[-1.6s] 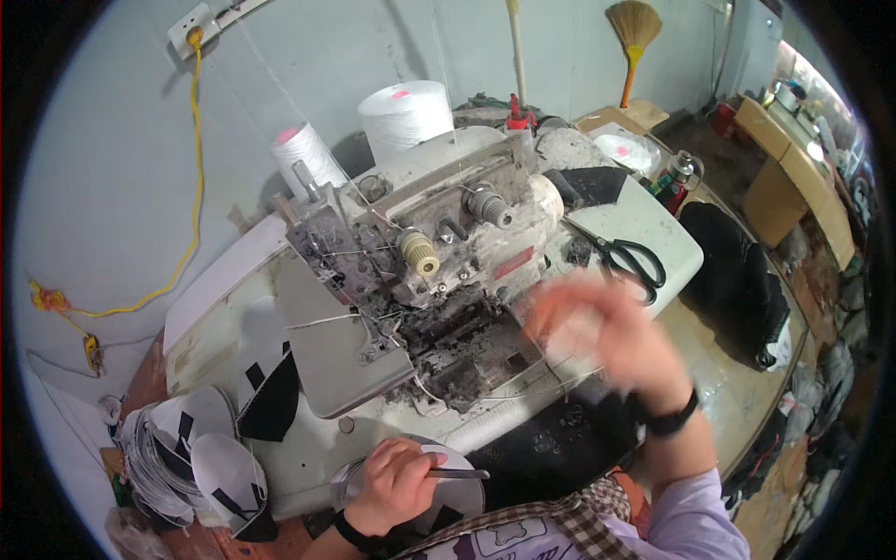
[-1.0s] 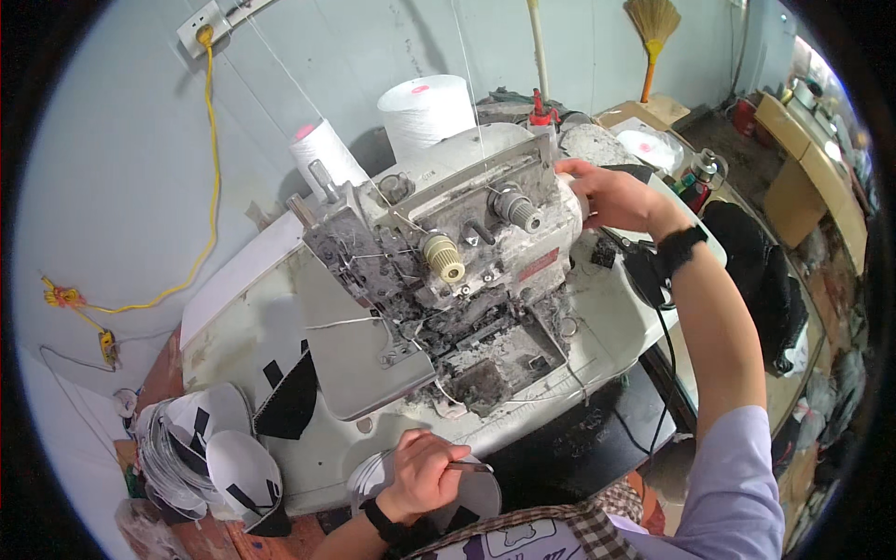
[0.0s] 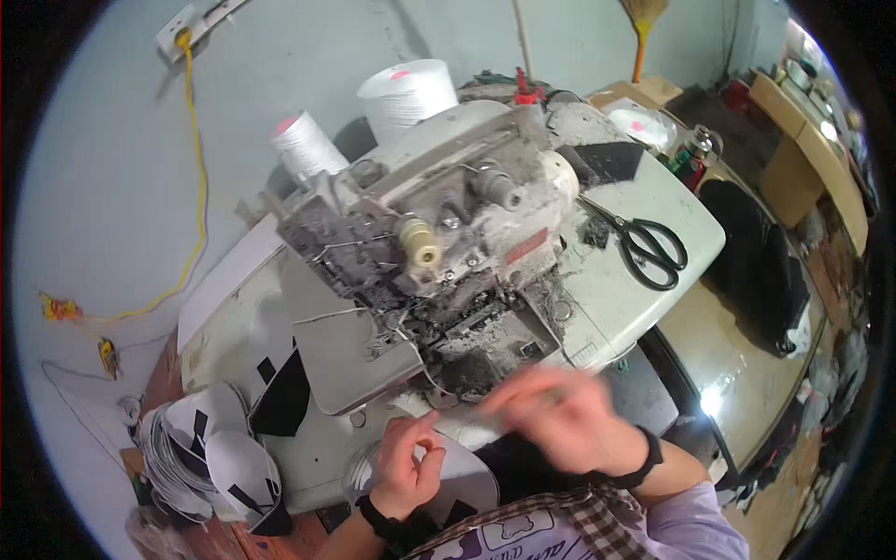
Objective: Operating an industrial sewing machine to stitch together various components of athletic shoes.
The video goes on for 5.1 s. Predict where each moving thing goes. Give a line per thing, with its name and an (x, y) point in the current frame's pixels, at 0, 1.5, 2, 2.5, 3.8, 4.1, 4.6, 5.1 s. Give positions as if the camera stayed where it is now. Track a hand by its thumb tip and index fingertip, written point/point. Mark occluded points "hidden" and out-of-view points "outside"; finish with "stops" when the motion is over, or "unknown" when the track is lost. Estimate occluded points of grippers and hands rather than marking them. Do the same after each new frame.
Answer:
metal tweezers: (483, 410) (409, 306) (405, 299) (483, 372) (450, 394) (422, 366) hidden hidden
left hand: (439, 447)/(441, 430) (458, 442)/(460, 437) (457, 442)/(460, 437) (454, 442)/(456, 439) (415, 437)/(419, 436) (439, 434)/(442, 429) (413, 426)/(417, 422) (412, 424)/(417, 420)
right hand: (512, 409)/(490, 401) (391, 306)/(412, 307) (384, 298)/(406, 300) (510, 391)/(487, 370) (437, 387)/(431, 371) (439, 389)/(441, 376) (445, 365)/(458, 356) (432, 387)/(423, 347)

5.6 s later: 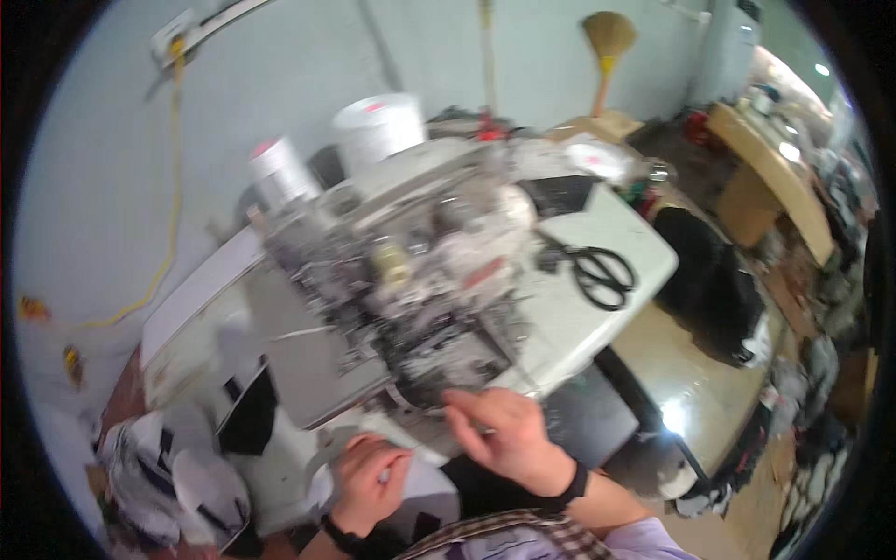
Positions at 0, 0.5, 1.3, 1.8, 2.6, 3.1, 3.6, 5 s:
metal tweezers: hidden (417, 407) (409, 402) (419, 366) (404, 381) (399, 378) (435, 376) (458, 381)
right hand: (452, 413)/(448, 395) (419, 416)/(411, 393) (412, 412)/(409, 390) (426, 408)/(416, 380) (414, 432)/(397, 393) (403, 417)/(393, 390) (433, 389)/(432, 374) (461, 395)/(459, 381)

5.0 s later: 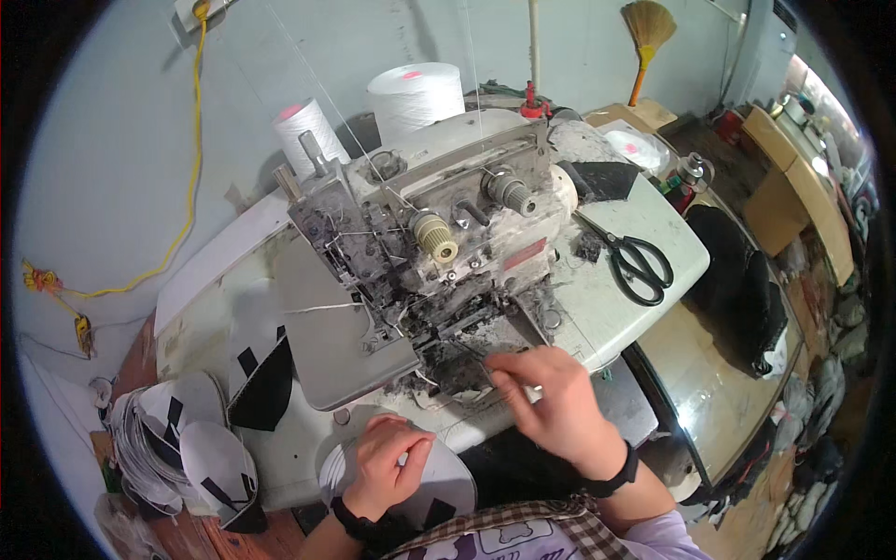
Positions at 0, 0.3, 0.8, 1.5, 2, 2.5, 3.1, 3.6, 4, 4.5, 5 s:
metal tweezers: (494, 365) (431, 382) (417, 394) (464, 412) (524, 401) (582, 387) (527, 372) (504, 309) (651, 196) (560, 85) (555, 84)
hinged sewing machine front cover: (531, 322) (531, 322) (531, 322) (531, 322) (531, 322) (531, 322) (531, 322) (473, 304) (464, 306) stops
left hand: (427, 440)/(429, 439) (432, 442)/(432, 440) (436, 446)/(430, 447) (382, 426)/(375, 417) (382, 412)/(398, 391) (355, 428)/(360, 419) outside (299, 556)/(302, 553) (288, 543)/(293, 540) outside/(286, 558) (271, 541)/(278, 539)
right hand: (497, 380)/(495, 366) (453, 410)/(446, 384) (439, 432)/(422, 411) (490, 425)/(472, 418) (414, 455)/(398, 427) (603, 388)/(588, 385) (541, 378)/(552, 380) (517, 312)/(510, 307) (681, 135)/(639, 163) (571, 24)/(551, 41) (546, 22)/(526, 42)

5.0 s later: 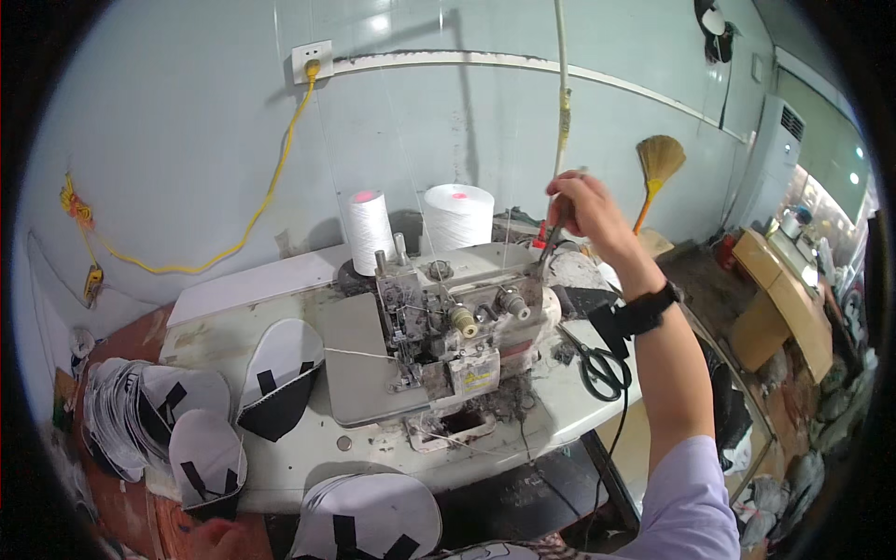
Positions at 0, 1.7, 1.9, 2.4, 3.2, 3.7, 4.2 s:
metal tweezers: (556, 231) (436, 367) (432, 351) (432, 350) (426, 347) (430, 414) (434, 381)
left hand: (235, 533)/(242, 534) (372, 500)/(362, 490) (371, 502)/(360, 491) (369, 502)/(359, 492) (367, 503)/(356, 493) (355, 413)/(350, 389) (334, 435)/(335, 435)
right hand: (559, 186)/(543, 197) (449, 397)/(423, 378) (439, 387)/(415, 369) (445, 383)/(427, 361) (443, 374)/(422, 359) (448, 425)/(433, 411) (430, 421)/(432, 388)

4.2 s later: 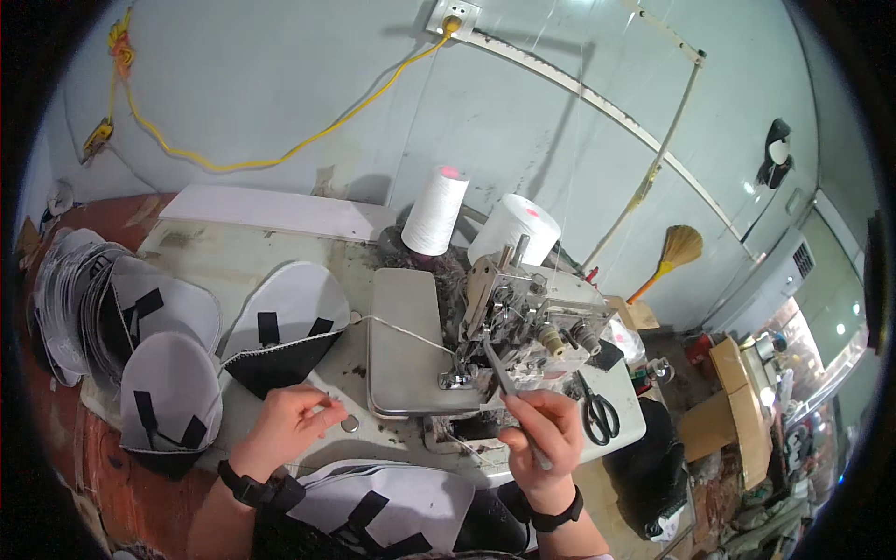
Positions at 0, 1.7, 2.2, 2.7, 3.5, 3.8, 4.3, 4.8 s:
metal tweezers: (510, 392) (504, 363) (518, 353) (544, 383) (630, 452) (627, 452) (625, 411) (647, 357)
left hand: (341, 414)/(337, 412) (319, 410)/(318, 418) (316, 409)/(318, 417) (314, 407)/(315, 412) (311, 407)/(306, 393) (315, 419)/(315, 409) (163, 485)/(159, 480) (297, 405)/(296, 400)
right hand: (488, 430)/(509, 399) (495, 400)/(500, 378) (506, 366)/(506, 350) (537, 387)/(538, 370) (607, 450)/(611, 438) (604, 452)/(612, 442) (618, 418)/(626, 404) (677, 352)/(669, 335)

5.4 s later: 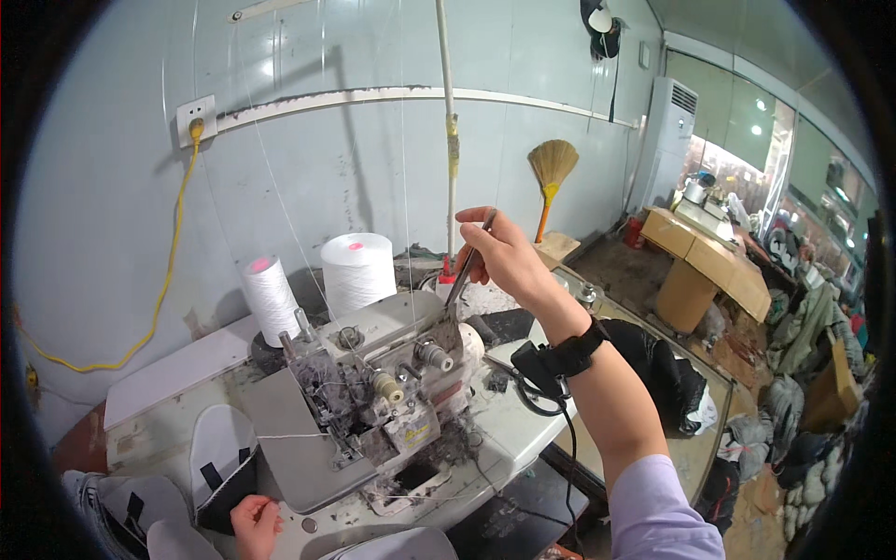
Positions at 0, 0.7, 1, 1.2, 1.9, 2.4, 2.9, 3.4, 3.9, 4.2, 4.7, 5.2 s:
metal tweezers: (468, 266) (459, 263) (459, 263) (463, 273) (454, 285) (454, 285) (454, 285) (454, 285) (450, 293) (478, 226) (379, 432) (352, 434)
white and black shoe upper: (224, 466) (224, 466) (224, 466) (224, 466) (224, 466) (223, 463) (217, 490) stops
left hand: (269, 503)/(269, 506) (263, 501)/(265, 505) (261, 500)/(264, 503) (262, 500)/(265, 503) (266, 500)/(270, 501) (257, 485)/(239, 456) (249, 513)/(241, 488) (250, 505)/(237, 489) stops
right hand: (466, 224)/(459, 223) (452, 226)/(446, 225) (456, 225)/(449, 224) (455, 236)/(449, 237) (501, 356)/(502, 321) (534, 393)/(531, 368) (513, 419)/(506, 403) (488, 451)/(478, 438) (467, 261)/(458, 268) (510, 187)/(498, 204) (405, 429)/(395, 413) (378, 430)/(355, 414)

